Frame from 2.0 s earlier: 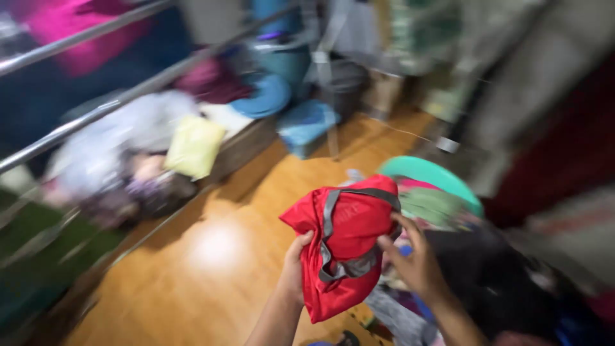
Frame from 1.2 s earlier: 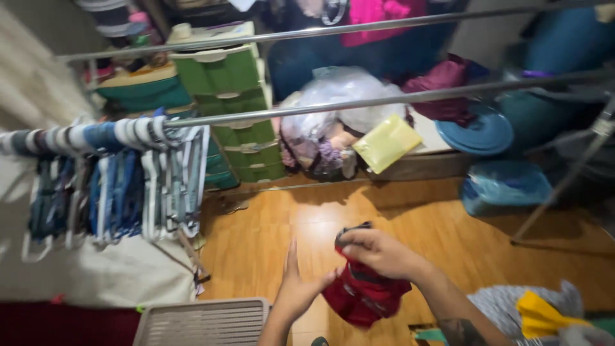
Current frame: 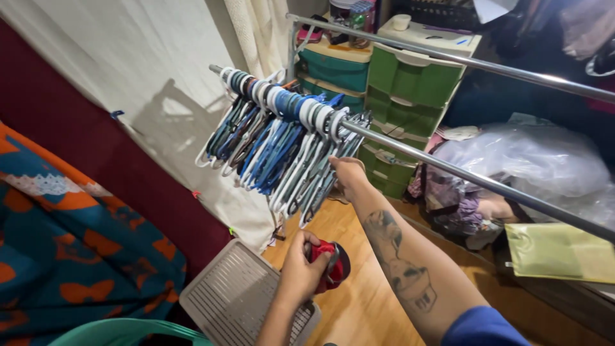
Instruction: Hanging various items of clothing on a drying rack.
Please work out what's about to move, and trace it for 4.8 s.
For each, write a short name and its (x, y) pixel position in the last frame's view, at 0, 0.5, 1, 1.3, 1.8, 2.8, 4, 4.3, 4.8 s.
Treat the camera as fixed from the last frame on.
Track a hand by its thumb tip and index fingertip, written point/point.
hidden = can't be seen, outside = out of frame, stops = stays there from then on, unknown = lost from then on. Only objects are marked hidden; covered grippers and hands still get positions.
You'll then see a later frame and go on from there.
red sleeveless jersey: (330, 264) (325, 266) (371, 295) (380, 290) (437, 342) outside outside outside outside
black hanger: hidden (397, 204) (476, 309) (446, 319) outside outside outside outside outside
left hand: (328, 254)/(316, 244) (325, 253)/(314, 223) (368, 274)/(366, 243) (359, 260)/(368, 230) (452, 290)/(458, 258) outside outside outside outside
right hand: (330, 157)/(334, 159) (409, 209)/(406, 202) (490, 302)/(456, 316) (482, 332)/(465, 340) outside outside outside outside outside

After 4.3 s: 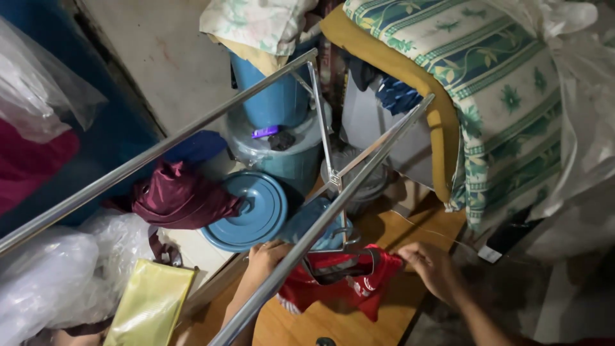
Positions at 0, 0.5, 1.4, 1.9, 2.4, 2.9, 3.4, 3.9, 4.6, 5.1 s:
red sleeveless jersey: (338, 281) (350, 258) (316, 206) (298, 161) (308, 162) stops
black hanger: (341, 252) (346, 230) (320, 135) (292, 97) (297, 94) (297, 94) (297, 94) (297, 94) hidden hidden
left hand: (291, 260)/(295, 252) (300, 234)/(304, 227) (325, 230)/(313, 194) (328, 230)/(330, 222) (336, 234)/(332, 211) (351, 210)/(340, 184) (296, 281)/(271, 238) outside/(228, 336) outside outside
right hand: (402, 257)/(402, 253) (408, 233)/(407, 231) (358, 159)/(364, 155) (320, 113)/(324, 112) (369, 126)/(363, 123) (420, 110)/(413, 109) (413, 138)/(390, 138) outside/(389, 345) outside unknown

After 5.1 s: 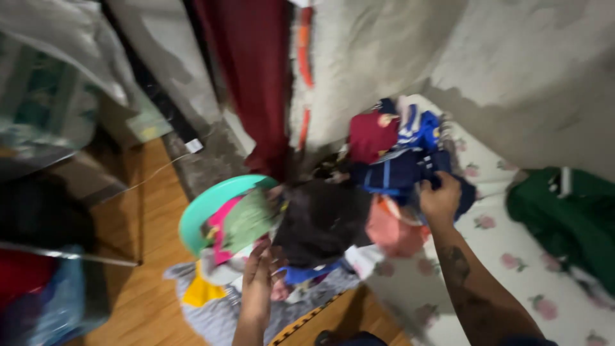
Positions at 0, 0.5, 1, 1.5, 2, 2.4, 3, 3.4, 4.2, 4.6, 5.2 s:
navy shirt with white lettering: (447, 187) (469, 154) (301, 304) hidden hidden hidden hidden hidden hidden hidden hidden
left hand: (265, 253)/(269, 243) (349, 232)/(349, 228) outside/(240, 317) outside unknown
right hand: (426, 182)/(439, 172) (460, 182)/(462, 179) (340, 221)/(327, 224) outside unknown

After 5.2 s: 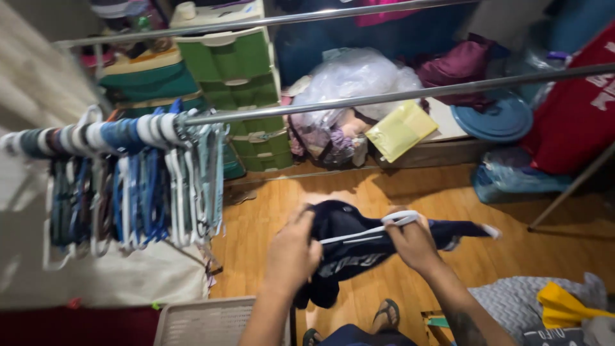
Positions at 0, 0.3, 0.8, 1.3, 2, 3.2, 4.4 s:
navy shirt with white lettering: (356, 245) (391, 244) (471, 221) (496, 195) (538, 168) outside outside
white plastic hanger: (370, 231) (398, 217) (504, 185) (527, 173) (588, 145) outside hidden
left hand: (311, 242)/(309, 214) (369, 236)/(372, 211) (406, 194)/(405, 190) (492, 153)/(494, 144) (538, 116)/(530, 108) (538, 132)/(536, 117) outside
right hand: (391, 219)/(391, 216) (420, 207)/(416, 205) (551, 170)/(541, 176) (558, 157)/(547, 164) outside outside outside

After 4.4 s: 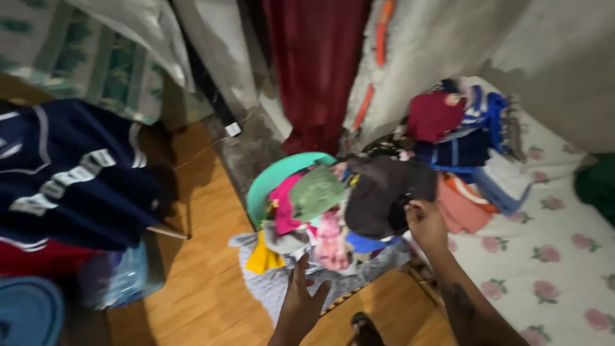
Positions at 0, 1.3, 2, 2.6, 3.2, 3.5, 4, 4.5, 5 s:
white tank top: (507, 175) (458, 214) outside outside hidden hidden outside outside outside
left hand: (328, 285)/(304, 254) (427, 226)/(420, 226) outside outside unknown
right hand: (408, 207)/(411, 203) (513, 181)/(494, 190) outside outside unknown

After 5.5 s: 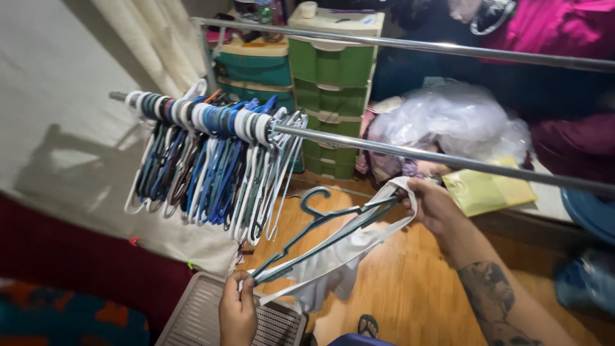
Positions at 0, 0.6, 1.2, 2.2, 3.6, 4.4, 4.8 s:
white tank top: (332, 261) (362, 289) (522, 321) outside outside outside outside
teal plastic hanger: (322, 231) (393, 259) (571, 302) outside outside outside outside
left hand: (250, 280)/(249, 278) (334, 256)/(333, 256) (540, 286)/(548, 268) outside (604, 240)/(595, 227) outside outside
right hand: (410, 181)/(402, 185) (440, 260)/(453, 237) (614, 309)/outside outside outside outside outside

